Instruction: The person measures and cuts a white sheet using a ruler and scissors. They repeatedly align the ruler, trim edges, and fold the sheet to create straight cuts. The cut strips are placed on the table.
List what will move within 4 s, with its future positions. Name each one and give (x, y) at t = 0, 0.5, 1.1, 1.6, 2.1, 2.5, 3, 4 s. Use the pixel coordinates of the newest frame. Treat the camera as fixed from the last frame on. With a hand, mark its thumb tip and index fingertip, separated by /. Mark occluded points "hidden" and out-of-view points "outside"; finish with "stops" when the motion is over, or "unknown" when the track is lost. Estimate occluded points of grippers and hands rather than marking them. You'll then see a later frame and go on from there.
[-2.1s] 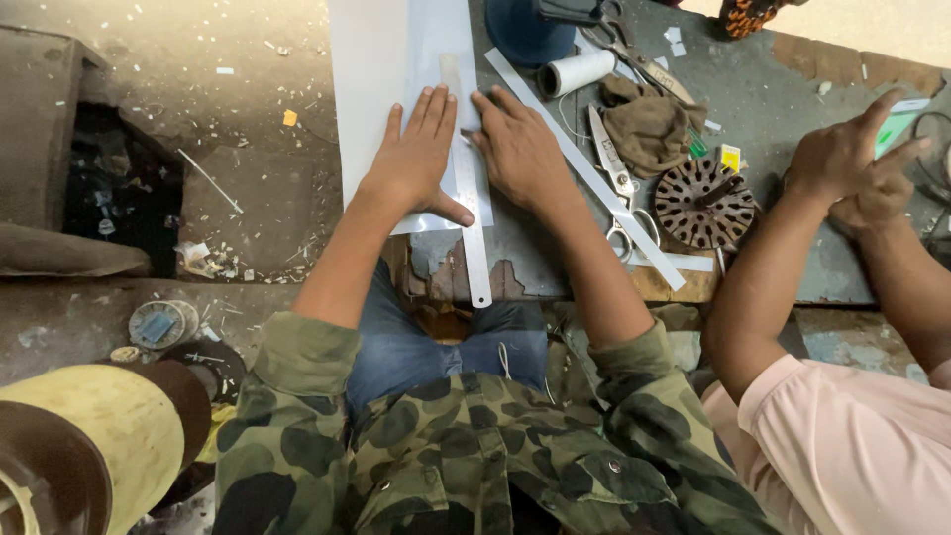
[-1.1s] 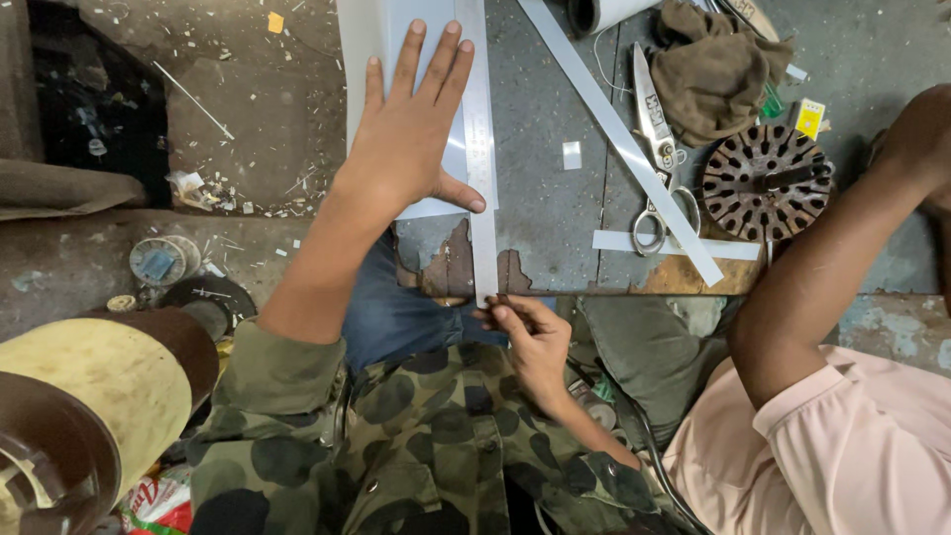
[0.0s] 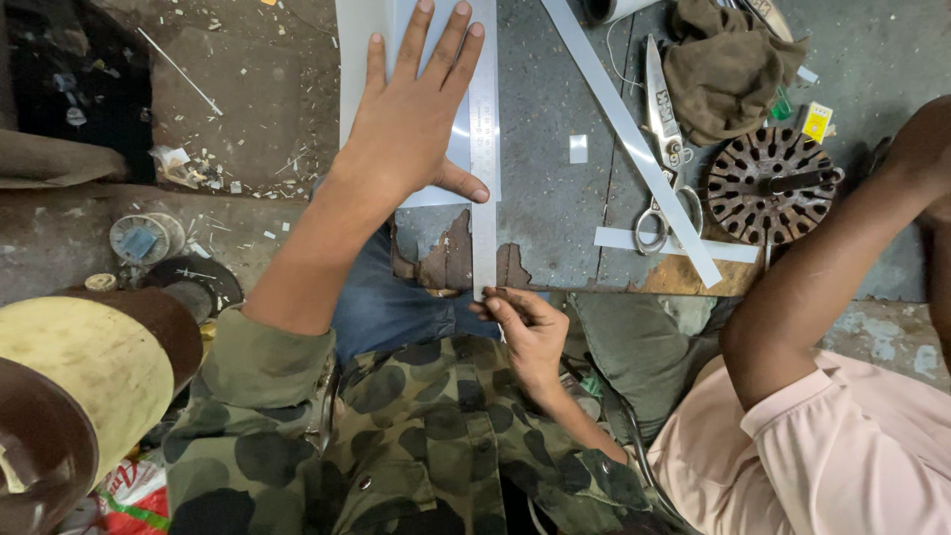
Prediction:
large white sheet: (404, 30) (404, 30) (404, 30) (404, 30) (404, 30) (404, 30) (404, 30) outside
steel ruler: (483, 141) (485, 155) (485, 157) (485, 160) (496, 161) (502, 170) (507, 187) (558, 166)
small cutter blade: hidden hidden hidden hidden hidden hidden (513, 230) (568, 194)
left hand: (478, 208)/(472, 30) (480, 213)/(475, 32) (480, 216)/(479, 39) (482, 214)/(477, 40) (490, 220)/(493, 39) (492, 224)/(499, 47) (491, 224)/(502, 47) (480, 223)/(505, 138)
right hand: (497, 302)/(492, 290) (567, 208)/(570, 183) (517, 30)/(508, 16) (506, 203)/(503, 182) (542, 50)/(530, 23) (540, 47)/(534, 26) (527, 260)/(525, 231) (546, 292)/(552, 289)

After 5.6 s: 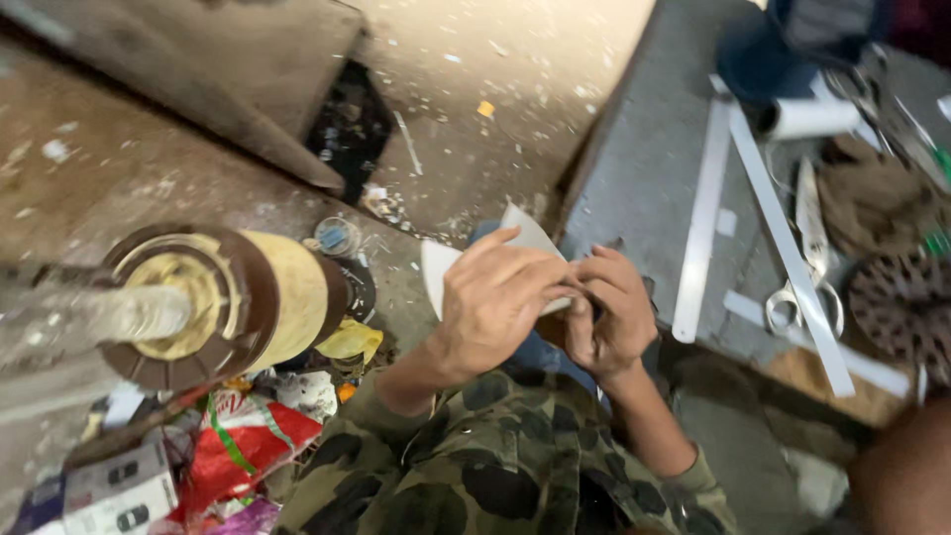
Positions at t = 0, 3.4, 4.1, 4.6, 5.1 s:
large white sheet: (483, 265) hidden (605, 141) (590, 136) (582, 154)
steel ruler: (704, 215) (725, 200) (730, 244) (786, 285) (679, 312)
left hand: (570, 285)/(568, 271) (667, 145)/(698, 112) (648, 294)/(665, 277) (636, 253)/(644, 187) (620, 261)/(634, 202)
right hand: (578, 285)/(586, 277) (651, 329)/(692, 260) (699, 380)/(738, 329) (748, 322)/(783, 278) (676, 321)/(671, 247)

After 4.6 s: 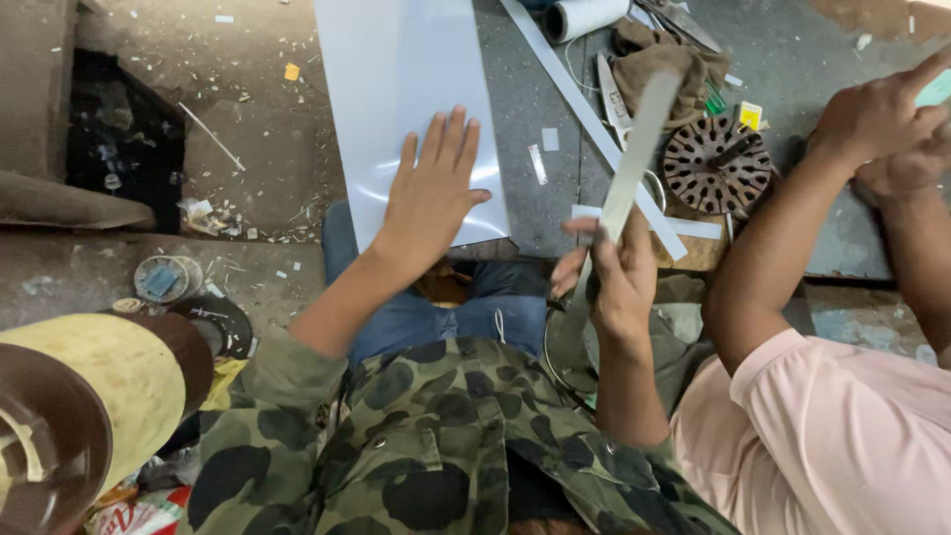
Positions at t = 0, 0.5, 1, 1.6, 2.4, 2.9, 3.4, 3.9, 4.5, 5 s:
large white sheet: (409, 82) (406, 101) (400, 84) (400, 112) (407, 109) outside (432, 19) (483, 43) (453, 49) (454, 28)
steel ruler: (624, 193) (539, 248) (529, 196) (526, 227) (530, 246) (539, 137) (588, 338) (507, 80) (485, 65) (487, 66)
small white rectangular piece: (550, 138) (550, 138) (550, 138) (550, 138) (550, 138) (550, 138) (550, 138) (550, 138) (550, 138) (580, 194)
left hand: (488, 200)/(473, 129) (476, 212)/(469, 147) (475, 211)/(467, 147) (476, 256)/(468, 192) (474, 254)/(470, 189) (472, 133)/(469, 65) (488, 145)/(486, 79) (510, 216)/(487, 107) (491, 206)/(476, 113) (492, 202)/(479, 110)
right hand: (600, 239)/(620, 188) (541, 258)/(514, 187) (508, 165)/(484, 95) (509, 194)/(486, 122) (513, 210)/(492, 134) (512, 84)/(491, 13) (553, 301)/(527, 225) (518, 60)/(524, 6) (607, 166)/(610, 141) (581, 227)/(601, 185)

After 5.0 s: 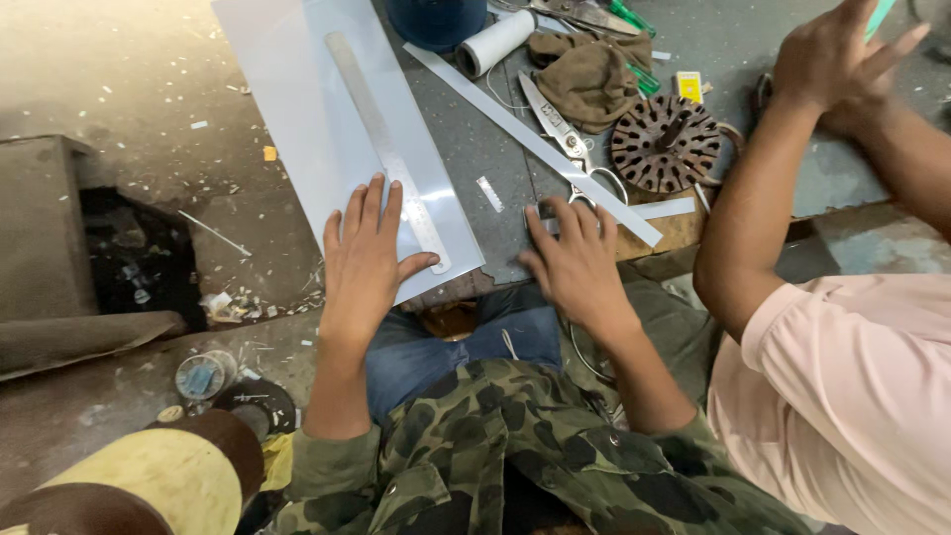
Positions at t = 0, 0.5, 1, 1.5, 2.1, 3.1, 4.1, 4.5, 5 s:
large white sheet: (345, 126) (345, 127) (344, 125) (350, 141) (358, 165) (366, 202) (373, 208) stops
steel ruler: (388, 149) (388, 149) (388, 149) (389, 147) (391, 171) (394, 165) (391, 150) stops
small white rectangular piece: (532, 213) (508, 264) (449, 184) (427, 129) (435, 164) (419, 130) (385, 57) stops
left hand: (437, 260)/(394, 185) (437, 259)/(393, 184) (437, 255)/(392, 180) (418, 235)/(386, 159) (409, 229)/(364, 115) (407, 203)/(363, 81) (406, 185)/(355, 57) stops
right hand: (525, 257)/(529, 213) (514, 275)/(512, 262) (452, 222)/(439, 188) (440, 172)/(425, 136) (442, 198)/(425, 160) (420, 171)/(405, 133) (387, 90)/(373, 50) stops

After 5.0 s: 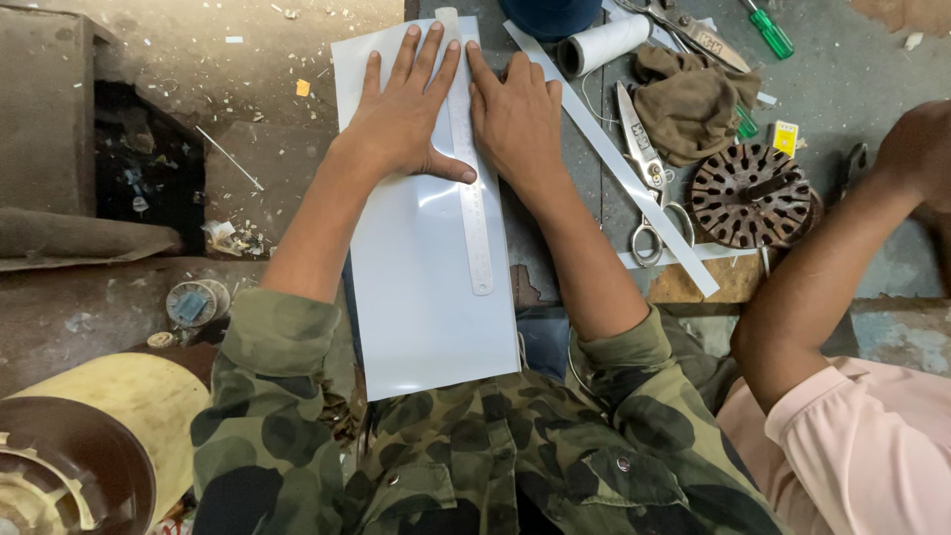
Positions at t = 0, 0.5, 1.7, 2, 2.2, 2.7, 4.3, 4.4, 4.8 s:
steel ruler: (465, 152) (466, 153) (474, 166) (469, 165) (467, 170) (466, 176) hidden (454, 159) (450, 153)
small white rectangular piece: (471, 42) (470, 39) (503, 122) (505, 192) (504, 219) (490, 143) (477, 205) (475, 201) (451, 25)
right hand: (473, 87)/(472, 43) (473, 82)/(472, 37) (502, 170)/(505, 121) (510, 235)/(504, 190) (508, 262)/(504, 217) (492, 191)/(488, 144) (488, 249)/(476, 206) (489, 248)/(477, 207) (463, 66)/(452, 26)

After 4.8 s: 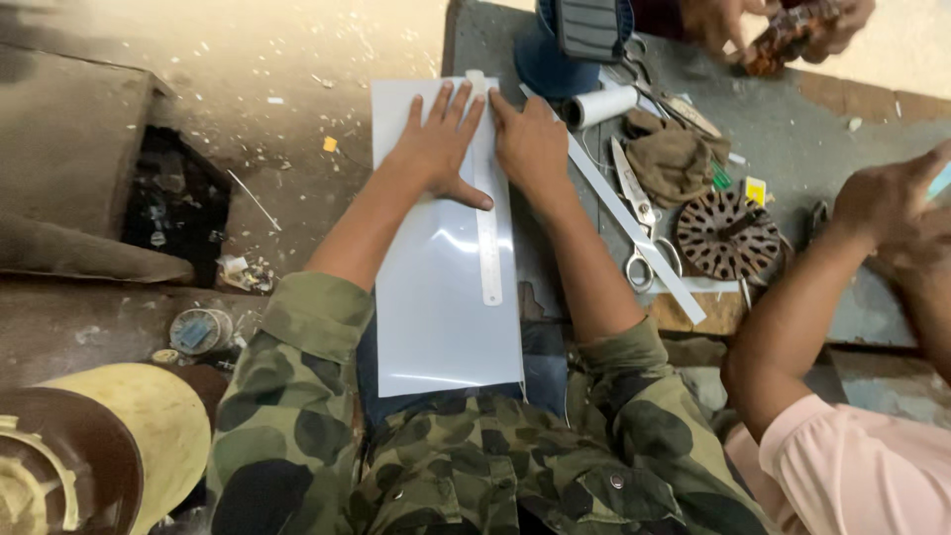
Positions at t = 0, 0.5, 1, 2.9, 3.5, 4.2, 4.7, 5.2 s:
large white sheet: (443, 230) (443, 230) (443, 230) (443, 230) (443, 230) (443, 230) (441, 214) (437, 185)
steel ruler: (484, 189) (485, 194) (486, 184) (485, 204) (481, 190) (484, 191) (486, 176) (484, 302)
small cutter blade: (564, 243) (564, 243) (564, 225) (500, 209) (484, 82) (521, 155) (553, 218) (553, 218)
small white rectangular piece: (492, 91) (501, 236) hidden hidden hidden hidden hidden (501, 204)
left hand: (483, 214)/(475, 97) (487, 219)/(474, 105) (488, 216)/(476, 99) (487, 220)/(470, 119) (483, 221)/(472, 103) (483, 223)/(477, 100) (483, 205)/(480, 85) (485, 338)/(472, 213)
right hand: (499, 122)/(492, 92) (511, 268)/(502, 236) (549, 246)/(554, 222) (510, 202)/(505, 195) (488, 81)/(485, 76) (542, 197)/(542, 167) (534, 335)/(509, 307) (531, 315)/(505, 279)

